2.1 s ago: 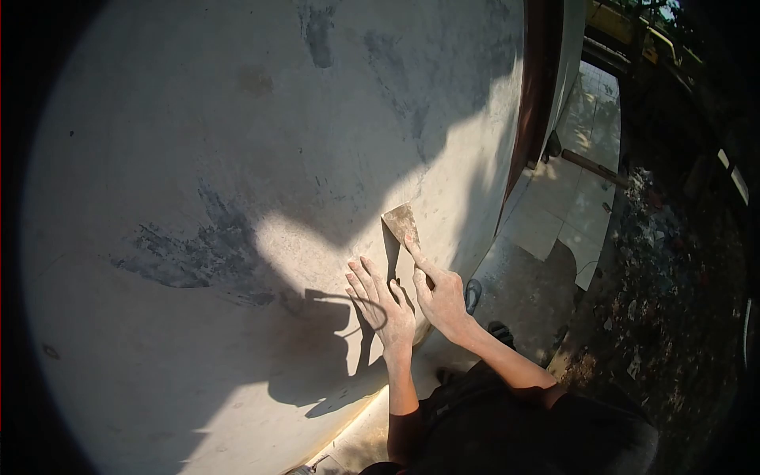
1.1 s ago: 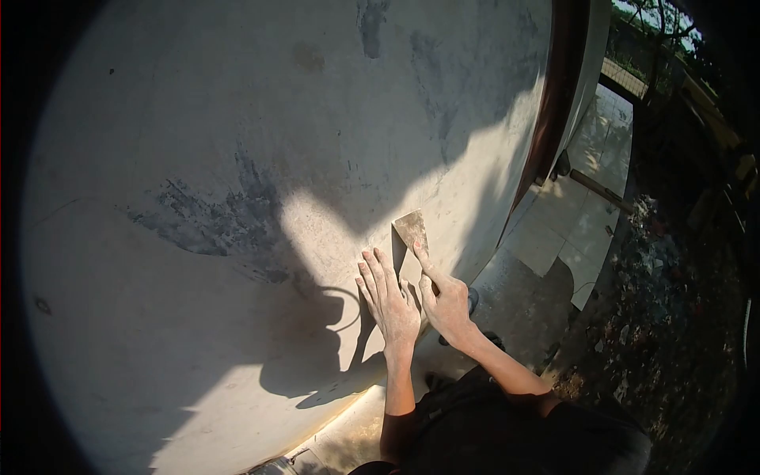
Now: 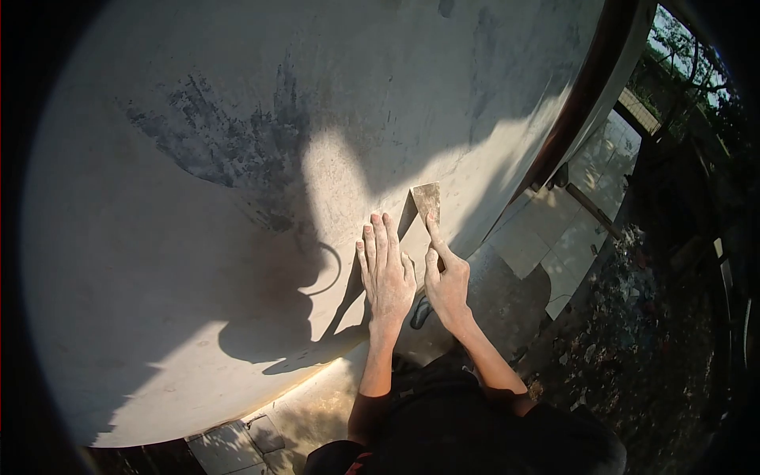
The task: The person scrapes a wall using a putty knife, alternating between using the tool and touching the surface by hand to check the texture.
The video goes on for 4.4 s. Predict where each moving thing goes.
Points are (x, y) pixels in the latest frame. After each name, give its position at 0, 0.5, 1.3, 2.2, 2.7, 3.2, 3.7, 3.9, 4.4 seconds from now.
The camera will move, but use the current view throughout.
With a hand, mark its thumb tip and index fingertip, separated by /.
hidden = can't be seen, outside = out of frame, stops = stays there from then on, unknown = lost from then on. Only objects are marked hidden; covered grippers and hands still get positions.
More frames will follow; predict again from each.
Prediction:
metal putty knife: (430, 213) (428, 215) (426, 211) (426, 195) (414, 226) (406, 233) (404, 232) (410, 220) (424, 198)
right hand: (428, 255)/(431, 218) (429, 251)/(432, 215) (427, 250)/(430, 212) (422, 248)/(428, 207) (419, 266)/(419, 231) (413, 274)/(412, 239) (409, 271)/(409, 240) (412, 257)/(414, 223) (420, 244)/(428, 205)

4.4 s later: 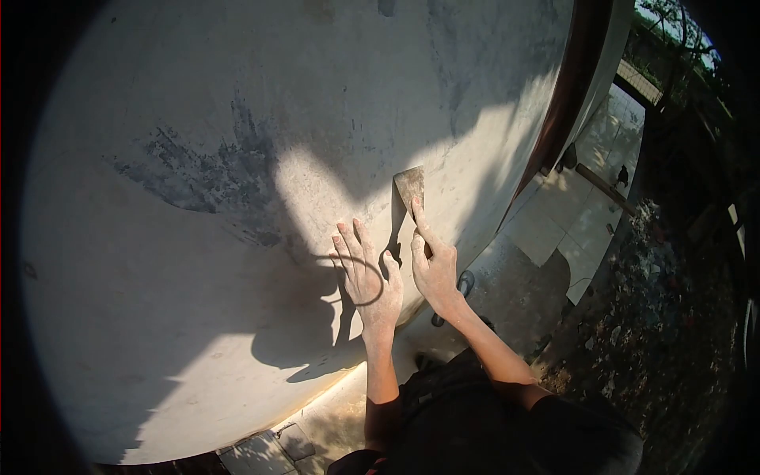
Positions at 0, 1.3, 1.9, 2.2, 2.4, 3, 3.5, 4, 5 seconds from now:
metal putty knife: (413, 197) (421, 203) (422, 207) (424, 209) (425, 203) (434, 182) (418, 212) (429, 196) (432, 183)
right hand: (414, 243)/(417, 203) (428, 240)/(425, 205) (431, 241)/(427, 206) (429, 240)/(430, 203) (430, 241)/(430, 204) (432, 229)/(436, 190) (430, 243)/(427, 206) (434, 239)/(433, 201) (435, 230)/(436, 189)

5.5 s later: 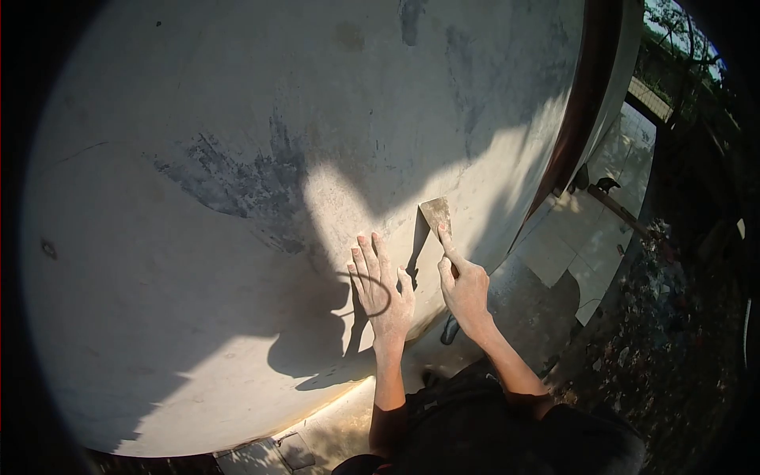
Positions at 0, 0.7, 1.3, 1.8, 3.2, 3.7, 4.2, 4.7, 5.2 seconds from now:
metal putty knife: (439, 224) (434, 228) (437, 227) (447, 164) (440, 149) (436, 186) (426, 228) (407, 247) (401, 245)
left hand: (398, 270)/(371, 235) (400, 268)/(374, 235) (404, 270)/(365, 240) (430, 246)/(386, 218) (456, 251)/(431, 230) (476, 250)/(451, 220) (441, 247)/(454, 257) (411, 251)/(433, 271) (405, 249)/(429, 266)
right hand: (446, 255)/(447, 218) (446, 258)/(442, 224) (450, 264)/(445, 229) (461, 215)/(457, 173) (465, 198)/(452, 171) (480, 255)/(462, 218) (496, 182)/(501, 156) (479, 188)/(498, 165) (478, 191)/(494, 170)

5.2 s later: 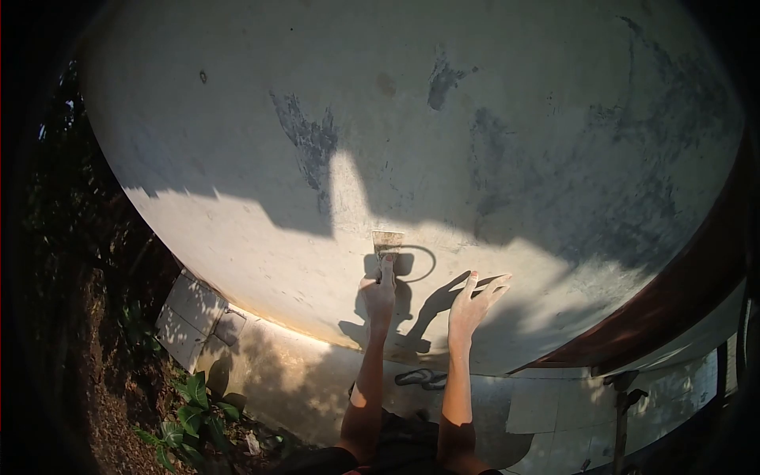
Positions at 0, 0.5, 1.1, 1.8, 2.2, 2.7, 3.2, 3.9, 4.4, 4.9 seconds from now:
metal putty knife: (387, 252) (392, 240) (383, 252) (386, 259) (385, 257) (394, 234) (385, 242) (394, 222) (389, 245) (379, 251)
left hand: (387, 257)/(391, 283) (394, 249)/(399, 274) (385, 257)/(390, 276) (387, 263)/(390, 287) (387, 260)/(389, 285) (389, 250)/(390, 269) (368, 262)/(370, 267) (372, 247)/(370, 258) (380, 266)/(373, 266) (369, 267)/(367, 270)
right hand: (476, 274)/(511, 275) (452, 266)/(496, 248) unknown

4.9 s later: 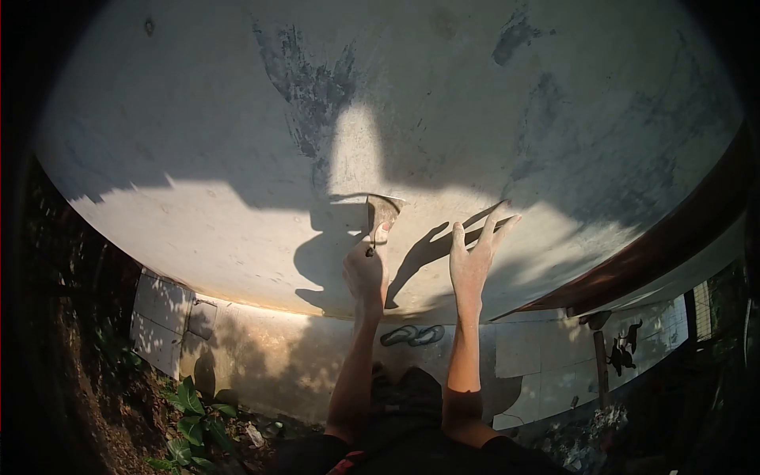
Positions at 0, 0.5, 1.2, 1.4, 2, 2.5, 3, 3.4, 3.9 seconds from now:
metal putty knife: (381, 221) (381, 211) (395, 194) (381, 203) (385, 207) (383, 207) (404, 184) (401, 181) (398, 194)
left hand: (373, 240)/(369, 243) (372, 233)/(370, 241) (380, 231)/(376, 228) (380, 222)/(375, 235) (380, 234)/(379, 228) (377, 233)/(371, 226) (385, 221)/(377, 225) (367, 231)/(361, 218) (380, 230)/(368, 221)

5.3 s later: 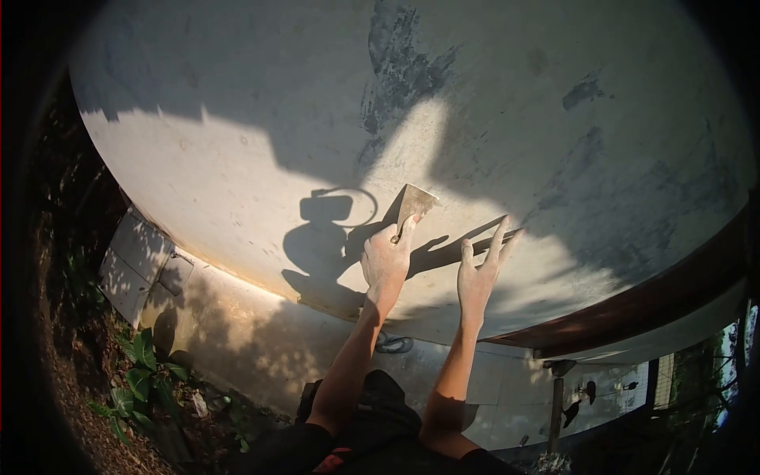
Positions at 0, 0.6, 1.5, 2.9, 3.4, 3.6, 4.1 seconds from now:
metal putty knife: (411, 213) (446, 184) (442, 132) (401, 224) (385, 207) (391, 181) (384, 188)
left hand: (418, 216)/(404, 244) (443, 197)/(424, 231) (414, 179)/(400, 209) (404, 233)/(406, 251) (390, 209)/(393, 237) (392, 193)/(390, 224) (384, 198)/(385, 229)

